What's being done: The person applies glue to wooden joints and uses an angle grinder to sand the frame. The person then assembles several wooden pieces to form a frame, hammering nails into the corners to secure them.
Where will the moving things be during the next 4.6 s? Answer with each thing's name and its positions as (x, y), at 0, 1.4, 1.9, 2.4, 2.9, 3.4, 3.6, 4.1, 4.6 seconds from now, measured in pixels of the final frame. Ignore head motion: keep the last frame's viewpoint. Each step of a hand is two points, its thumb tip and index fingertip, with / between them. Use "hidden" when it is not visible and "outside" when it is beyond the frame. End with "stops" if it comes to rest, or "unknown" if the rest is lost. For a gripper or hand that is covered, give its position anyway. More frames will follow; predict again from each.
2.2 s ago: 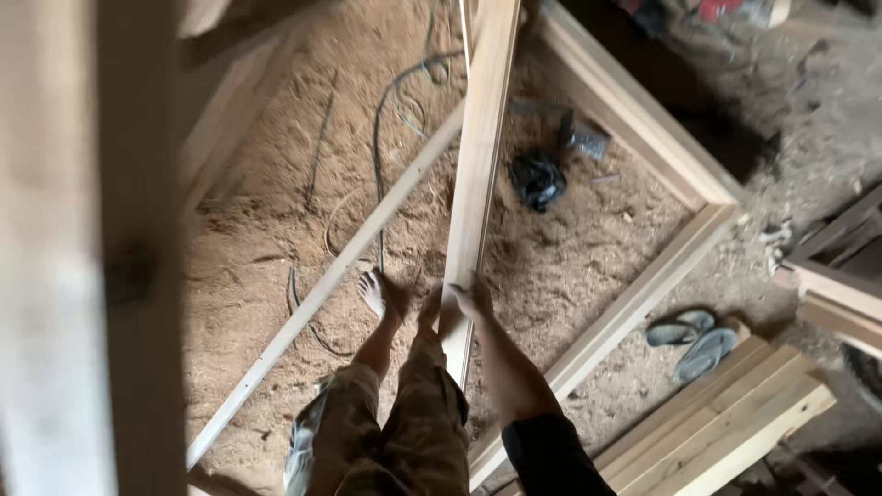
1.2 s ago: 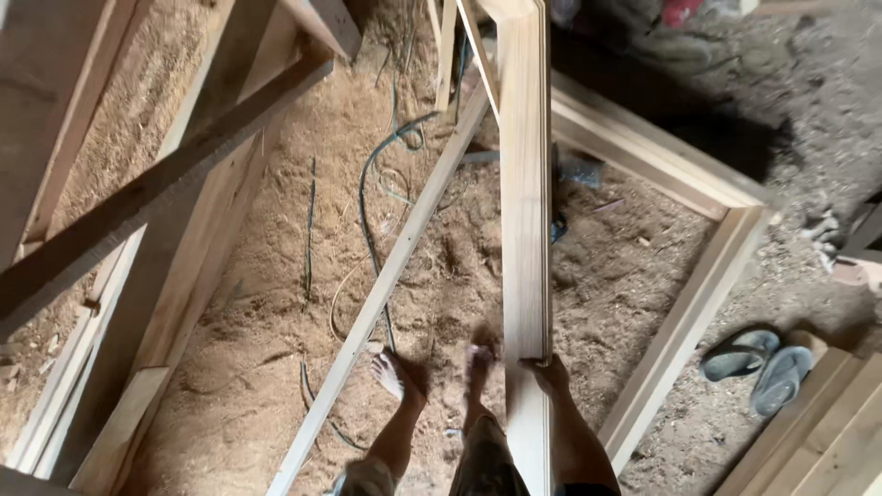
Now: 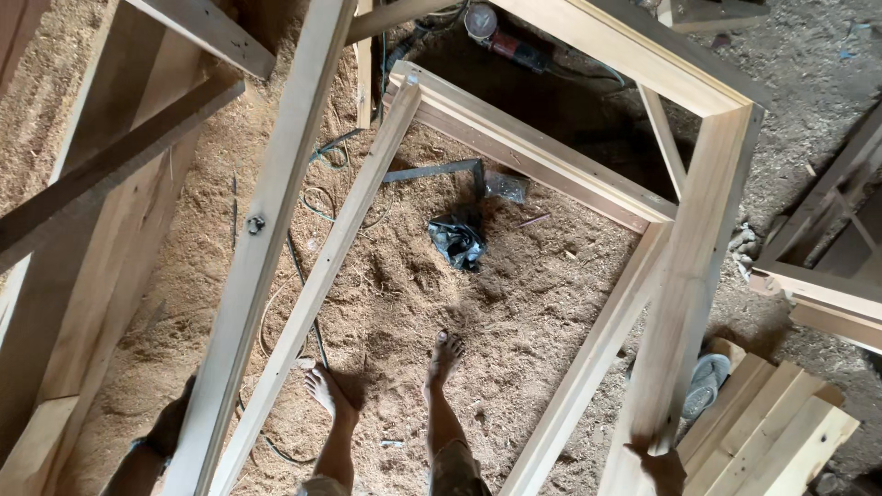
wooden door frame with corner braces: (696, 234) (600, 348) (605, 367) (613, 368) (591, 363) (598, 365) (599, 363) (616, 358) (553, 150)
left hand: (313, 362)/(321, 371) (342, 376)/(330, 381) (343, 382)/(332, 387) (357, 394)/(336, 390) (339, 384)/(327, 388) (339, 395)/(334, 379) (341, 382)/(331, 385) (347, 375)/(344, 374) (412, 311)/(404, 297)
right hand: (620, 442)/(667, 455) (509, 440)/(540, 459) (519, 463)/(555, 483) (516, 445)/(549, 462) (503, 453)/(547, 478) (506, 450)/(546, 468) (509, 442)/(552, 457) (513, 443)/(561, 446) (468, 379)/(490, 371)

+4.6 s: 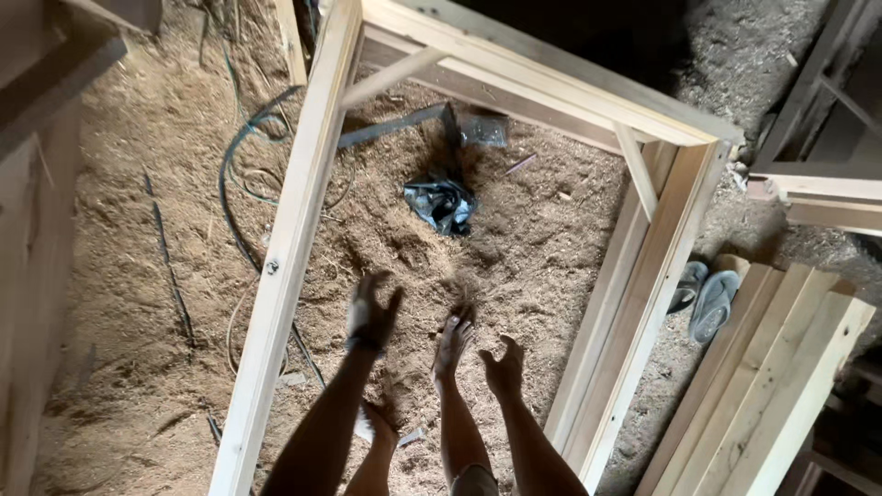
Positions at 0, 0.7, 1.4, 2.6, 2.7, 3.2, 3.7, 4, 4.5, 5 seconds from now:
wooden door frame with corner braces: (537, 76) (537, 76) (537, 76) (514, 73) (513, 76) (512, 73) (509, 85) (504, 84) (513, 73) (513, 90)
ball-peen hammer: hidden hidden hidden (663, 45) (663, 45) (708, 39) outside (842, 94) (838, 88) (767, 99)
left hand: (404, 297)/(390, 282) (417, 176)/(406, 175) (359, 86)/(356, 7) (600, 43)/(588, 49) (596, 52)/(585, 54) (596, 54)/(587, 59) (578, 72)/(583, 64) (570, 66)/(574, 63) (582, 59)/(579, 65) (668, 160)/(671, 120)
right hand: (480, 359)/(502, 344) (524, 281)/(516, 271) (486, 224)/(488, 223) (616, 61)/(628, 60) (603, 57)/(614, 63) (682, 59)/(679, 65) (837, 143)/(841, 144) (820, 143)/(823, 139) (826, 119)/(822, 128) (771, 117)/(761, 118)

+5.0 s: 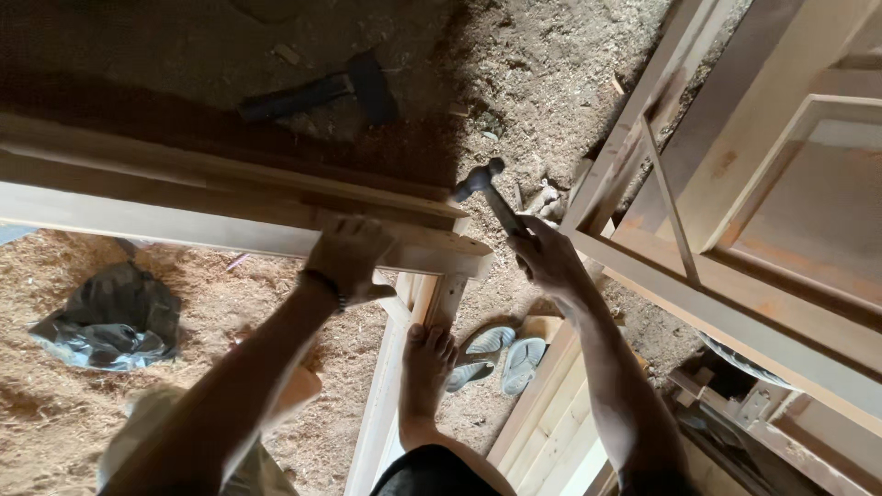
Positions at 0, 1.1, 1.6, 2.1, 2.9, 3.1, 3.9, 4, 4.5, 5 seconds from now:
wooden door frame with corner braces: (138, 209) (146, 215) (140, 211) (138, 208) (137, 202) (140, 204) (160, 220) (163, 228) (159, 227) (190, 218)
ball-peen hammer: (510, 223) (555, 169) (548, 176) (566, 174) (514, 244) (520, 233) (540, 243) (539, 244) (523, 236) (543, 192)
left hand: (392, 297)/(387, 249) (385, 249)/(387, 240) (387, 247)/(389, 240) (387, 244)/(386, 237) (394, 243)/(392, 232) (397, 269)/(398, 240) (438, 278)/(440, 257) (453, 249)/(442, 259) (439, 251)/(433, 255) (413, 242)/(414, 251)
right hand: (512, 251)/(512, 240) (550, 169)/(557, 145) (541, 175)/(548, 156) (560, 170)/(568, 149) (516, 262)/(507, 242) (524, 248)/(522, 222) (536, 244)/(540, 221) (536, 245)/(540, 222) (519, 258)/(522, 233) (543, 206)/(534, 181)

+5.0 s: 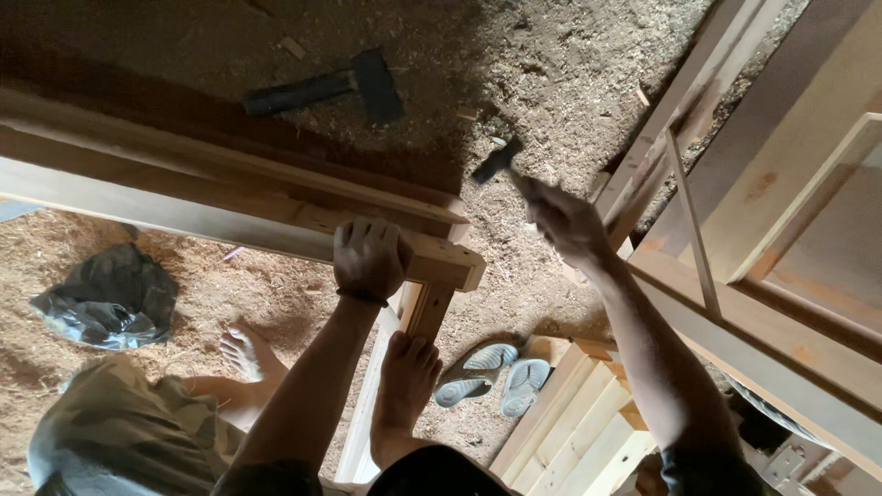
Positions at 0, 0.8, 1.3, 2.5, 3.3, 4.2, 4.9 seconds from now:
wooden door frame with corner braces: (152, 200) (108, 214) outside outside (2, 161) outside outside
ball-peen hammer: (537, 200) (492, 231) (254, 206) outside outside outside outside
left hand: (394, 244)/(395, 253) (400, 266)/(408, 272) outside outside outside outside outside
right hand: (536, 215)/(529, 188) (484, 251)/(485, 221) (210, 199)/(227, 203) outside outside outside outside

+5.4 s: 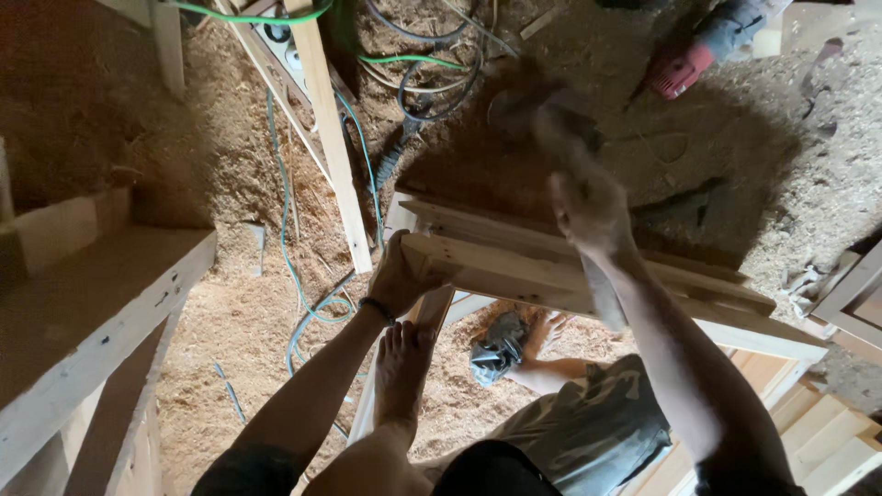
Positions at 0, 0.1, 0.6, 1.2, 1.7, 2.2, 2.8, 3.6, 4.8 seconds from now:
wooden door frame with corner braces: (606, 296) (607, 295) (619, 295) (611, 297) (618, 294) (621, 296) (630, 310) stops
ball-peen hammer: (579, 193) (577, 215) (526, 232) (500, 252) (521, 260) (539, 253) (536, 153) (536, 153) hidden
left hand: (450, 289)/(411, 236) (449, 292)/(411, 237) (447, 290)/(413, 239) (451, 289)/(401, 230) (449, 287)/(401, 232) (454, 292)/(433, 245) (401, 233)/(408, 243) (553, 284)/(550, 276) (875, 193)/(849, 182)
right hand: (566, 163)/(554, 215) (557, 189)/(545, 192) (514, 249)/(504, 221) (496, 281)/(491, 250) (508, 288)/(518, 250) (519, 265)/(514, 239) (540, 248)/(544, 227) (589, 278)/(591, 275) (801, 339)/(802, 337)

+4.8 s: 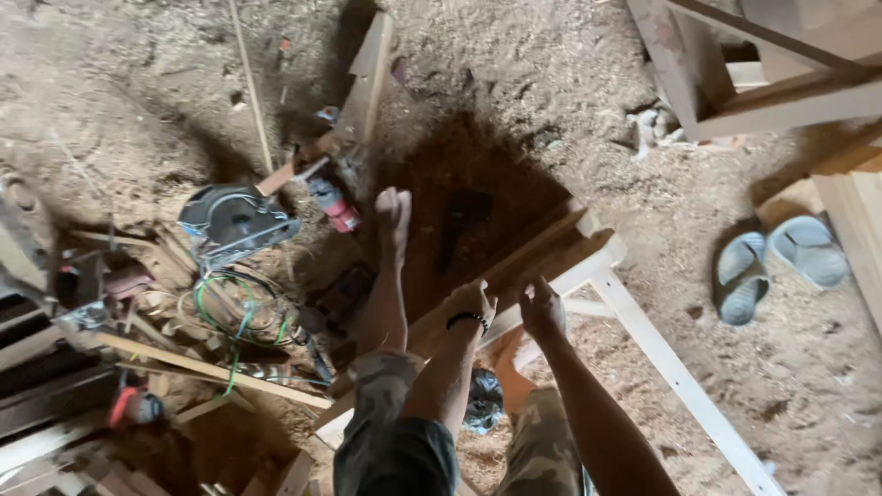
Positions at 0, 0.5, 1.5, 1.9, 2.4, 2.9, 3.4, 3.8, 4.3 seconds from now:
small white glue bottle: (327, 114) (327, 114) (437, 82) (546, 150) (535, 193) (487, 213) (518, 213) (537, 189) (539, 199)
left hand: (409, 214)/(406, 212) (346, 142)/(335, 152) (435, 101)/(434, 86) (534, 157)/(542, 153) (528, 191)/(534, 196) (489, 200)/(493, 227) (510, 205)/(511, 222) (530, 177)/(532, 186) (530, 190)/(535, 198)
right hand: (524, 297)/(523, 295) (381, 149)/(383, 149) (432, 108)/(437, 101) (524, 166)/(542, 155) (500, 194)/(501, 203) (476, 211)/(481, 216) (488, 213)/(494, 215) (511, 207)/(523, 201) (499, 190)/(515, 184)

